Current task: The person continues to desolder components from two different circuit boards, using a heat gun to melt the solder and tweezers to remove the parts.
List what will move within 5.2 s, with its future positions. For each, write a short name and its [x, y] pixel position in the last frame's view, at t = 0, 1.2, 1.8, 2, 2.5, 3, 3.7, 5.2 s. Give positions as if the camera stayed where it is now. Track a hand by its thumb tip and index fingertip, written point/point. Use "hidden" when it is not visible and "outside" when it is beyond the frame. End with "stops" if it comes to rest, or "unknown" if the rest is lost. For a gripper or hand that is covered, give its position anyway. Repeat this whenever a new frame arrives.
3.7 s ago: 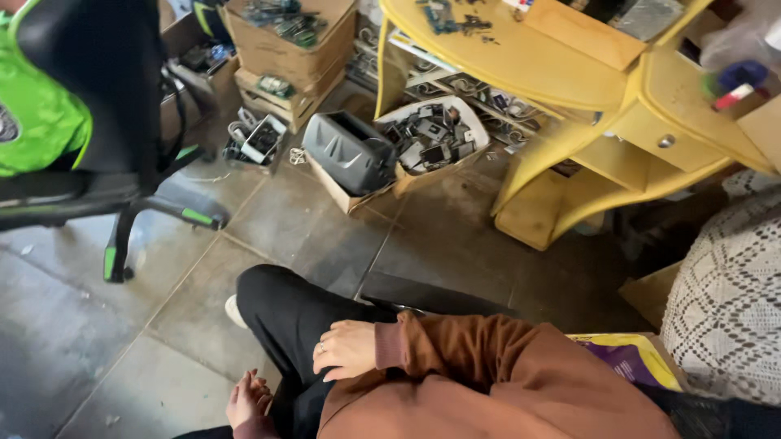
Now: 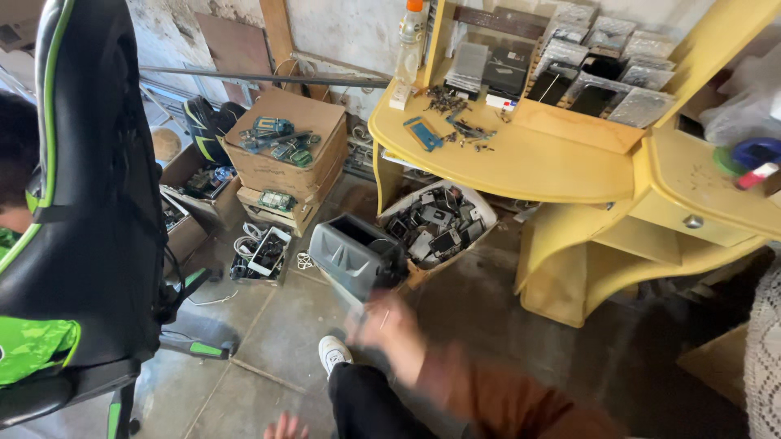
left hand: [254, 435]/[261, 405] outside unknown
right hand: [352, 341]/[368, 304] outside outside outside outside unknown

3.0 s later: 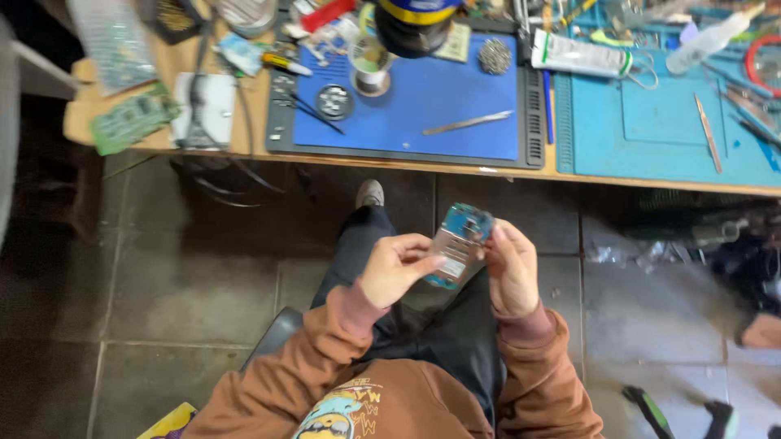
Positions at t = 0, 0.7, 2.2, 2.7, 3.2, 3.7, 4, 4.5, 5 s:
teal phone circuit board with metal shield: [458, 245] [403, 357] [377, 225] [351, 191] [339, 189] [343, 192] [340, 190] [337, 189] [339, 174]
left hand: [447, 267]/[443, 257] [412, 349]/[405, 346] [286, 179]/[292, 162] [261, 178]/[294, 163] [258, 182]/[293, 165] [255, 164]/[279, 155] [266, 152]/[277, 155] [263, 142]/[276, 152] [261, 147]/[276, 153]
right hand: [497, 235]/[483, 227] [421, 352]/[419, 343] [408, 247]/[399, 245] [379, 221]/[372, 218] [365, 221]/[360, 217] [371, 220]/[365, 216] [365, 217]/[360, 213] [364, 215]/[358, 211] [365, 186]/[362, 184]

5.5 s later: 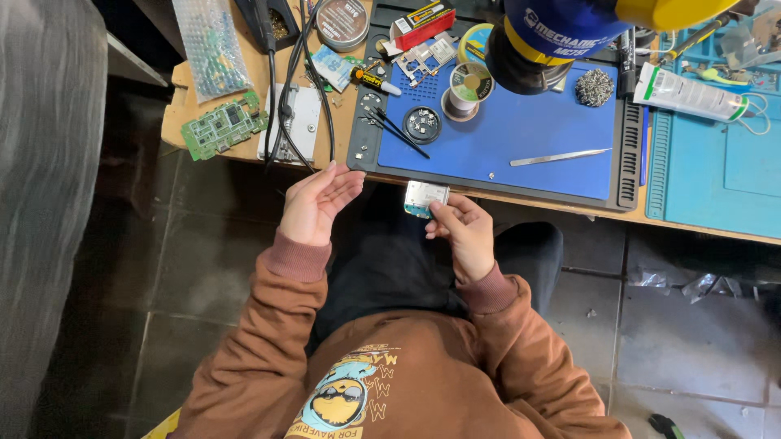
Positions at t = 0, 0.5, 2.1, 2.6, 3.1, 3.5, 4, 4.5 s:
blue and yellow heat gun: hidden hidden outside outside [268, 69] [481, 280] [494, 261] [451, 239]
left hand: [337, 171]/[349, 174] [337, 173]/[349, 174] outside outside [288, 54]/[250, 5] [477, 297]/[486, 267] [496, 276]/[503, 253] [443, 268]/[445, 238]

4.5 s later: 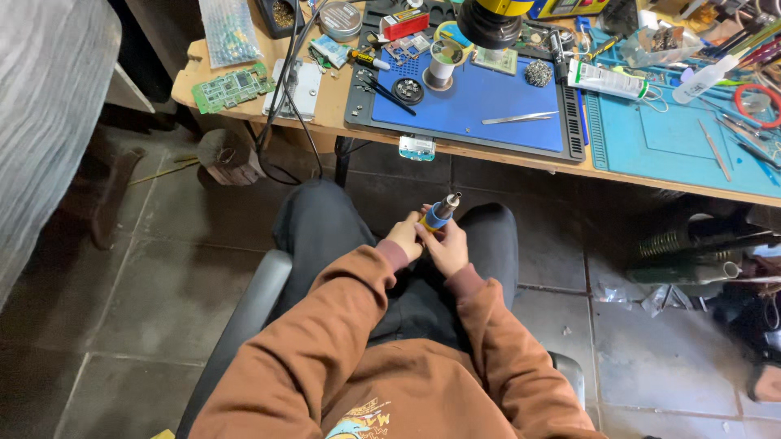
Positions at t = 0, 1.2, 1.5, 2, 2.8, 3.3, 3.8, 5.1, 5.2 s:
blue and yellow heat gun: [437, 216] [412, 198] [411, 197] [404, 198] [405, 200] [411, 198] stops
silver tweezers: [520, 118] [516, 118] [533, 112] [526, 140] [519, 186] [465, 247] [459, 246] [450, 251] [450, 251]
left hand: [430, 247]/[430, 221] [431, 202]/[411, 192] [430, 200]/[410, 191] [423, 203]/[404, 194] [423, 206]/[404, 193] [428, 205]/[408, 191] stops
right hand: [416, 229]/[425, 208] [522, 124]/[507, 114] [529, 118]/[521, 109] [514, 149]/[524, 146] [525, 186]/[523, 186] [471, 244]/[465, 239] [465, 244]/[459, 240] [455, 247]/[448, 246] [454, 247]/[448, 247]

